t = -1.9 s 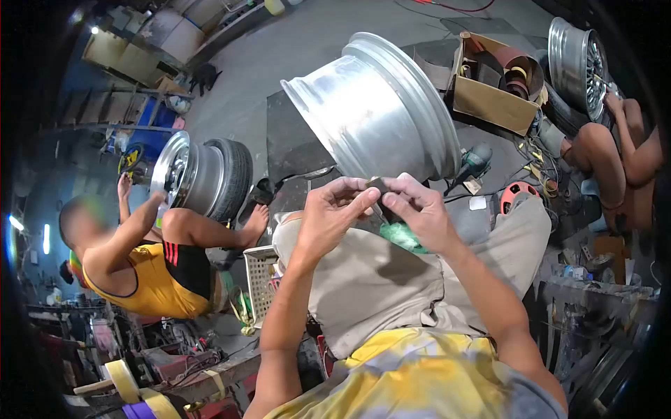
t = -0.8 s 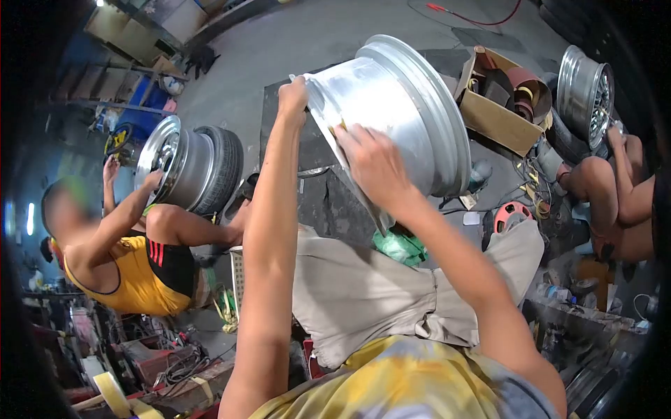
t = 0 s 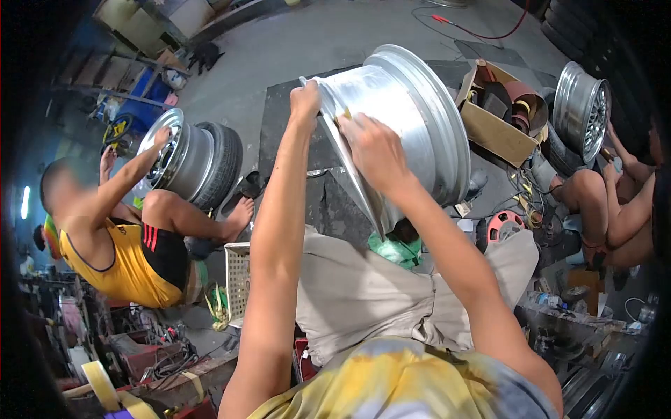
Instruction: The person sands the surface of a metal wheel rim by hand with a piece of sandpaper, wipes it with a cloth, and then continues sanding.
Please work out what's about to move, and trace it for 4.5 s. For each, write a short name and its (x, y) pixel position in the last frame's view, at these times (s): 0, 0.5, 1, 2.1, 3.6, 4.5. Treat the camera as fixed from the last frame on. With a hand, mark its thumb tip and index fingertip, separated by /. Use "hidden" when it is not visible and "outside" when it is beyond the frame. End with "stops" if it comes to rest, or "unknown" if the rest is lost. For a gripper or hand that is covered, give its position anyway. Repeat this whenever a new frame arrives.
folded piece of sandpaper: (345, 115) (373, 163) (367, 152) (363, 139) (360, 135) (352, 127)
right hand: (353, 138)/(343, 122) (373, 180)/(368, 160) (381, 174)/(366, 149) (366, 160)/(362, 140) (365, 161)/(361, 143) (367, 151)/(355, 135)

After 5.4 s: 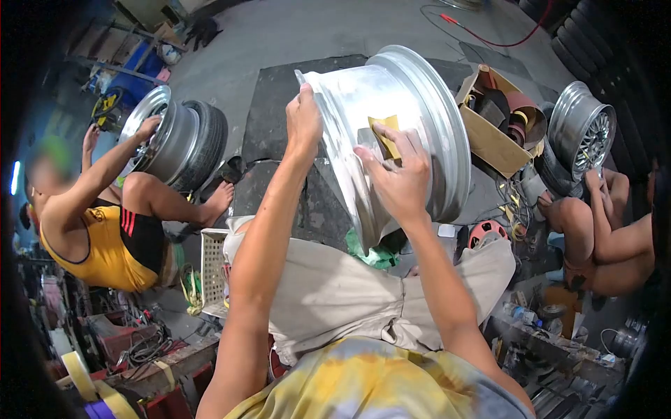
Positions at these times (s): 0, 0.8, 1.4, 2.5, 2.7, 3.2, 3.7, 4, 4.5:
folded piece of sandpaper: (385, 134) (396, 152) (432, 189) (346, 130) (347, 134) (340, 115) (347, 128) (342, 120) (342, 124)
left hand: (305, 84)/(329, 96) (294, 67)/(302, 81) (326, 108)/(313, 89) (300, 70)/(297, 78) (300, 69)/(296, 77) (302, 71)/(299, 81) stops
right hand: (362, 151)/(377, 130) (359, 183)/(395, 144) (421, 191)/(429, 177) (348, 150)/(342, 130) (346, 157)/(341, 136) (338, 132)/(336, 116) (344, 145)/(341, 132) (343, 141)/(338, 129) (349, 140)/(338, 124)

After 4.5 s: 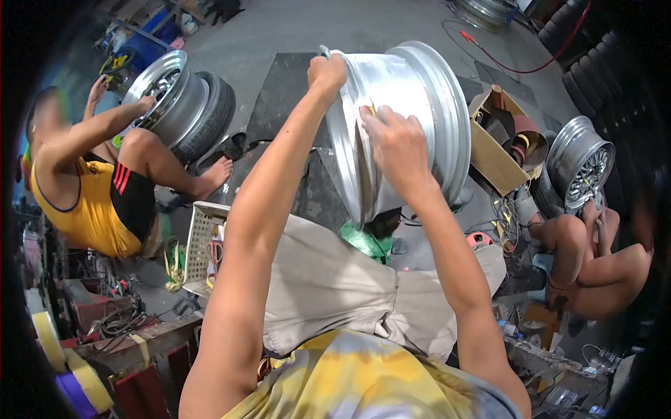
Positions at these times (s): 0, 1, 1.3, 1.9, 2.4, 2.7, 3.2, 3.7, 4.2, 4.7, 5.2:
silver metal wheel rim: (398, 128) (399, 129) (398, 129) (398, 129) (397, 126) (397, 127) (397, 127) (397, 129) (397, 128) (399, 126) (427, 138)
folded piece of sandpaper: (370, 111) (368, 96) (368, 91) (369, 101) (372, 116) (369, 113) (373, 132) (366, 93) (363, 84) (437, 175) (464, 173)
left hand: (334, 54)/(329, 65) (335, 59)/(331, 70) (336, 58)/(332, 70) (336, 58)/(332, 70) (333, 55)/(327, 66) (333, 55)/(327, 65) (332, 57)/(326, 66) (333, 56)/(328, 67) (333, 58)/(327, 69) (334, 52)/(324, 53) (354, 132)/(365, 114)
right hand: (374, 127)/(366, 111) (365, 114)/(362, 99) (368, 115)/(364, 104) (374, 123)/(363, 102) (375, 138)/(362, 117) (376, 135)/(360, 116) (387, 150)/(370, 131) (376, 118)/(357, 101) (368, 104)/(353, 89) (424, 193)/(427, 170) (451, 182)/(456, 163)

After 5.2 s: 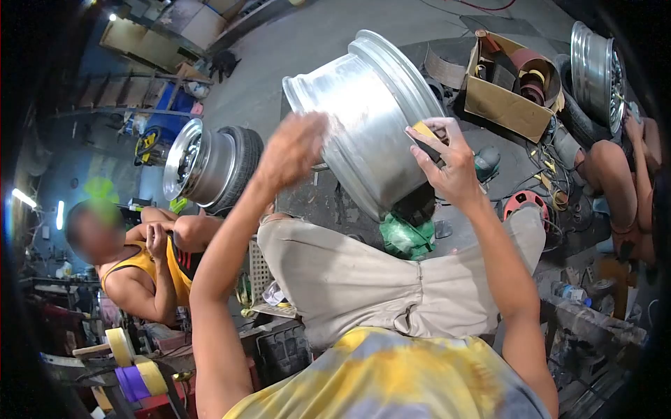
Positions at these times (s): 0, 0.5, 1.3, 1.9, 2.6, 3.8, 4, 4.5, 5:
folded piece of sandpaper: (426, 134) (429, 148) (428, 149) (420, 146) (416, 147) (304, 120) (310, 139) (288, 121) (359, 141)
left hand: (318, 141)/(324, 122) (348, 192)/(346, 187) (309, 119)/(305, 117) (330, 151)/(325, 150) (314, 132)/(315, 133) (295, 82)/(306, 88) (295, 80)/(307, 87) stops
right hand: (417, 149)/(411, 128) (425, 146)/(426, 136) (419, 156)/(429, 148) (414, 160)/(422, 149) (415, 164)/(420, 153) (302, 125)/(303, 115) (313, 150)/(310, 136) (301, 134)/(293, 119) (350, 137)/(350, 142)

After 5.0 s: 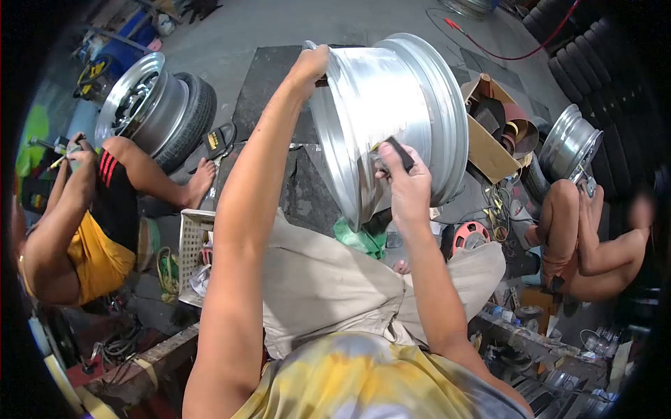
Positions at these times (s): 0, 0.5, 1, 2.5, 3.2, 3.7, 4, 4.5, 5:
folded piece of sandpaper: (396, 153) (387, 169) hidden (423, 178) (370, 149) (362, 122) (360, 108) (364, 115) (364, 128)
left hand: (326, 46)/(334, 59) (327, 48)/(331, 61) (328, 47)/(332, 59) (351, 140)/(334, 142) (340, 78)/(338, 99) (338, 67)/(340, 94) (340, 71)/(342, 100) (342, 76)/(345, 106) (342, 79)/(345, 106)
right hand: (389, 146)/(382, 148) (373, 172)/(384, 162) (390, 214)/(393, 209) (414, 180)/(417, 181) (367, 168)/(369, 145) (358, 138)/(360, 120) (355, 128)/(358, 107) (360, 135)/(361, 113) (365, 141)/(362, 128)

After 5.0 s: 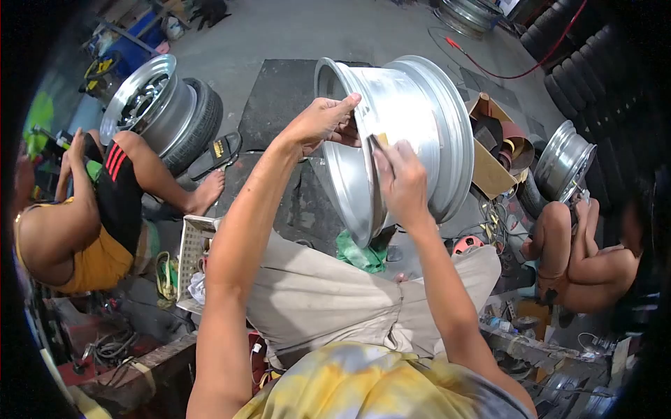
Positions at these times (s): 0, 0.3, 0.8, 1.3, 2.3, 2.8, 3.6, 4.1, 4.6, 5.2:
folded piece of sandpaper: (379, 141) (377, 141) (372, 118) (417, 119) (396, 119) (379, 102) (386, 120) (438, 188) (435, 206) (416, 214)
left hand: (359, 94)/(360, 120) (361, 93)/(360, 119) (361, 98)/(357, 124) (354, 92)/(359, 119) (326, 98)/(342, 85) (342, 67)/(346, 93) (345, 73)/(345, 90) (342, 68)/(338, 86) (376, 258)/(372, 244) (370, 157)/(371, 132)
right hand: (379, 153)/(377, 141) (374, 149)/(375, 135) (372, 126)/(372, 128) (410, 122)/(407, 121) (382, 118)/(389, 119) (364, 99)/(379, 111) (368, 114)/(382, 124) (423, 179)/(428, 191) (426, 196)/(434, 205) (408, 208)/(414, 215)

